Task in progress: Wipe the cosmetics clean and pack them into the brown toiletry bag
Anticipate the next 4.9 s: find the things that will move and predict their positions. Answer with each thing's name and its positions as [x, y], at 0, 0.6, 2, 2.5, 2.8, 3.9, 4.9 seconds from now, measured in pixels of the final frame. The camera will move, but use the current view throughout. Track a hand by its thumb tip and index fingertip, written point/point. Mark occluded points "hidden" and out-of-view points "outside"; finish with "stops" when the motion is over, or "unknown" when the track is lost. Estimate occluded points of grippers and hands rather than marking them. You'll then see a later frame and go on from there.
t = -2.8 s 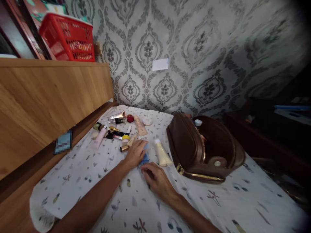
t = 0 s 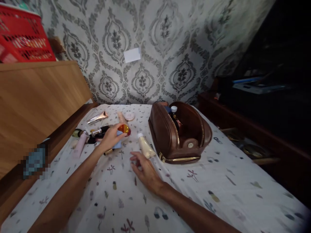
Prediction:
blue cleaning cloth: [118, 140] [124, 155] [126, 157] [128, 154] [127, 155] [125, 155] [124, 153]
red and gold round jar: [125, 130] [132, 157] [131, 158] [130, 158] [130, 157] stops
pale yellow tube with white cap: [146, 146] [146, 146] [146, 146] [146, 146] [146, 146] [143, 142] [138, 143]
left hand: [126, 133]/[125, 124] [128, 148]/[130, 146] [134, 157]/[129, 142] [137, 163]/[132, 145] [134, 161]/[133, 147] [130, 156]/[130, 148] [131, 160]/[129, 146]
right hand: [133, 165]/[130, 155] [133, 164]/[133, 151] [130, 163]/[133, 152] [132, 164]/[133, 153] [132, 165]/[131, 152] [142, 158]/[138, 153] [135, 163]/[133, 150]

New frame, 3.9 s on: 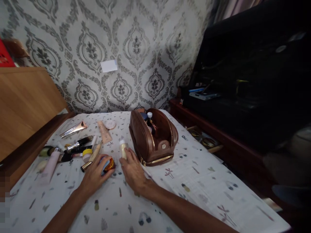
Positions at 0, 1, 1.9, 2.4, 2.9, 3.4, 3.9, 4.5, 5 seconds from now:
red and gold round jar: [110, 165] [111, 165] [117, 167] [119, 168] [119, 166] [117, 166] [118, 166] [114, 165] [111, 162]
pale yellow tube with white cap: [124, 150] [119, 151] [120, 152] [120, 152] [121, 151] [121, 151] [120, 152] [121, 152] [119, 155]
left hand: [111, 167]/[111, 158] [113, 171]/[110, 156] [118, 176]/[113, 163] [117, 173]/[114, 164] [114, 170]/[111, 165] [114, 171]/[113, 160] [117, 174]/[113, 158] [113, 172]/[110, 155] [110, 168]/[109, 156]
right hand: [124, 166]/[119, 162] [117, 172]/[114, 160] [112, 176]/[115, 159] [112, 177]/[116, 165] [112, 175]/[118, 162] [113, 175]/[116, 160] [112, 174]/[116, 160] [112, 175]/[113, 162] [121, 168]/[115, 159]

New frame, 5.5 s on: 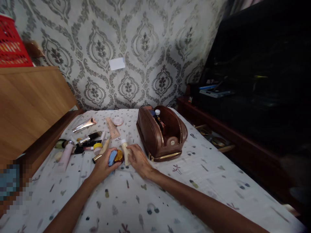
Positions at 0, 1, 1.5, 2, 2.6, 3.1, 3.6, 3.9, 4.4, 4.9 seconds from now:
blue cleaning cloth: [112, 158] [109, 157] [110, 155] [109, 155] [107, 155] [104, 152] [117, 167] [113, 170] [112, 171] [110, 170]
red and gold round jar: [119, 156] [114, 153] [113, 152] [111, 151] [111, 152] [107, 153] stops
pale yellow tube with white cap: [126, 152] [120, 148] [117, 147] stops
round pink powder jar: [118, 121] [118, 121] [118, 121] [117, 122] [123, 128] [127, 140] [126, 159] [122, 164] [122, 161] [120, 165]
left hand: [119, 161]/[117, 150] [114, 155]/[114, 149] [113, 153]/[113, 149] [112, 154]/[111, 150] [112, 155]/[112, 149] [105, 153]/[107, 147] [116, 161]/[121, 151] [112, 154]/[117, 149] [113, 153]/[117, 152] [113, 154]/[115, 153]
right hand: [130, 156]/[124, 149] [120, 148]/[118, 142] [122, 132]/[120, 131] [115, 125]/[118, 117] [119, 131]/[125, 124] [121, 145]/[129, 135] [120, 171]/[123, 149] [119, 181]/[119, 153] [119, 175]/[122, 147] [117, 178]/[119, 152]

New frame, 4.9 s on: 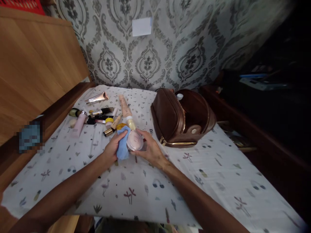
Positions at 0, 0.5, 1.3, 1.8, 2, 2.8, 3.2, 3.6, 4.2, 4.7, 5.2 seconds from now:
blue cleaning cloth: [123, 144] [123, 143] [128, 139] [130, 138] [129, 136] [131, 140] [130, 142] [129, 141] [130, 141] [128, 139] [130, 141]
round pink powder jar: [135, 141] [133, 145] [135, 140] [139, 136] [138, 135] [142, 134] [138, 139] [138, 138] [136, 137] [137, 135] [139, 137]
left hand: [128, 130]/[129, 129] [130, 131]/[129, 130] [129, 131]/[134, 124] [139, 146]/[138, 132] [139, 144]/[138, 133] [138, 147]/[135, 124] [141, 150]/[137, 126] [140, 149]/[134, 126] [139, 147]/[136, 127] [138, 144]/[135, 127] [140, 148]/[137, 127]
right hand: [130, 152]/[134, 129] [130, 156]/[131, 131] [136, 140]/[134, 129] [139, 137]/[135, 130] [138, 139]/[137, 127] [147, 129]/[139, 130] [141, 132]/[137, 132] [139, 135]/[138, 130] [140, 133]/[137, 130] stops

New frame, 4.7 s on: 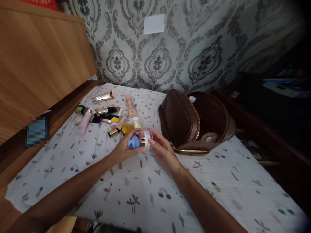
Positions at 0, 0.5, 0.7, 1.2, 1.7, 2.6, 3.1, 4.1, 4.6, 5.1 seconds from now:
blue cleaning cloth: [134, 142] [136, 144] [138, 145] [137, 143] [136, 140] [142, 147] [136, 140] [137, 145] [136, 146] [131, 146]
round pink powder jar: [144, 139] [146, 141] [149, 143] [148, 142] [149, 140] [151, 138] [146, 145] [144, 141] [146, 144] [146, 153]
left hand: [145, 148]/[142, 130] [146, 152]/[144, 130] [146, 154]/[146, 130] [147, 152]/[144, 133] [143, 146]/[138, 128] [142, 152]/[154, 144] [137, 141]/[144, 131] [148, 155]/[141, 128] [147, 156]/[145, 132] [141, 132]/[140, 133]
right hand: [150, 139]/[147, 129] [151, 137]/[145, 133] [153, 134]/[145, 136] [152, 135]/[145, 136] [153, 134]/[147, 135] [157, 132]/[148, 134] [145, 146]/[140, 136] [145, 137]/[145, 129] [145, 141]/[141, 134] [152, 139]/[142, 145]

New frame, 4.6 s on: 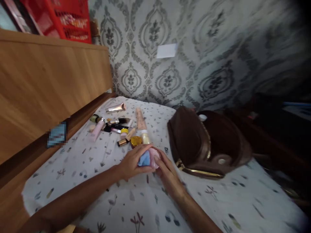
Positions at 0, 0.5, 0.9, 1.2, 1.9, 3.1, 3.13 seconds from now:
blue cleaning cloth: [144, 159] [140, 159] [163, 171] [168, 174] [199, 179] [200, 162] [200, 162]
round pink powder jar: [154, 159] [157, 168] [186, 152] [198, 162] [255, 185] [217, 141] [216, 141]
left hand: [154, 170]/[154, 146] [151, 145]/[149, 146] [175, 155]/[169, 156] [184, 161]/[176, 155] [200, 175]/[226, 172] [182, 154]/[214, 153] [182, 154]/[214, 153]
right hand: [154, 155]/[150, 147] [161, 153]/[150, 159] [193, 148]/[179, 146] [203, 158]/[192, 145] [244, 185]/[221, 160] [210, 150]/[208, 145] [210, 149]/[206, 144]

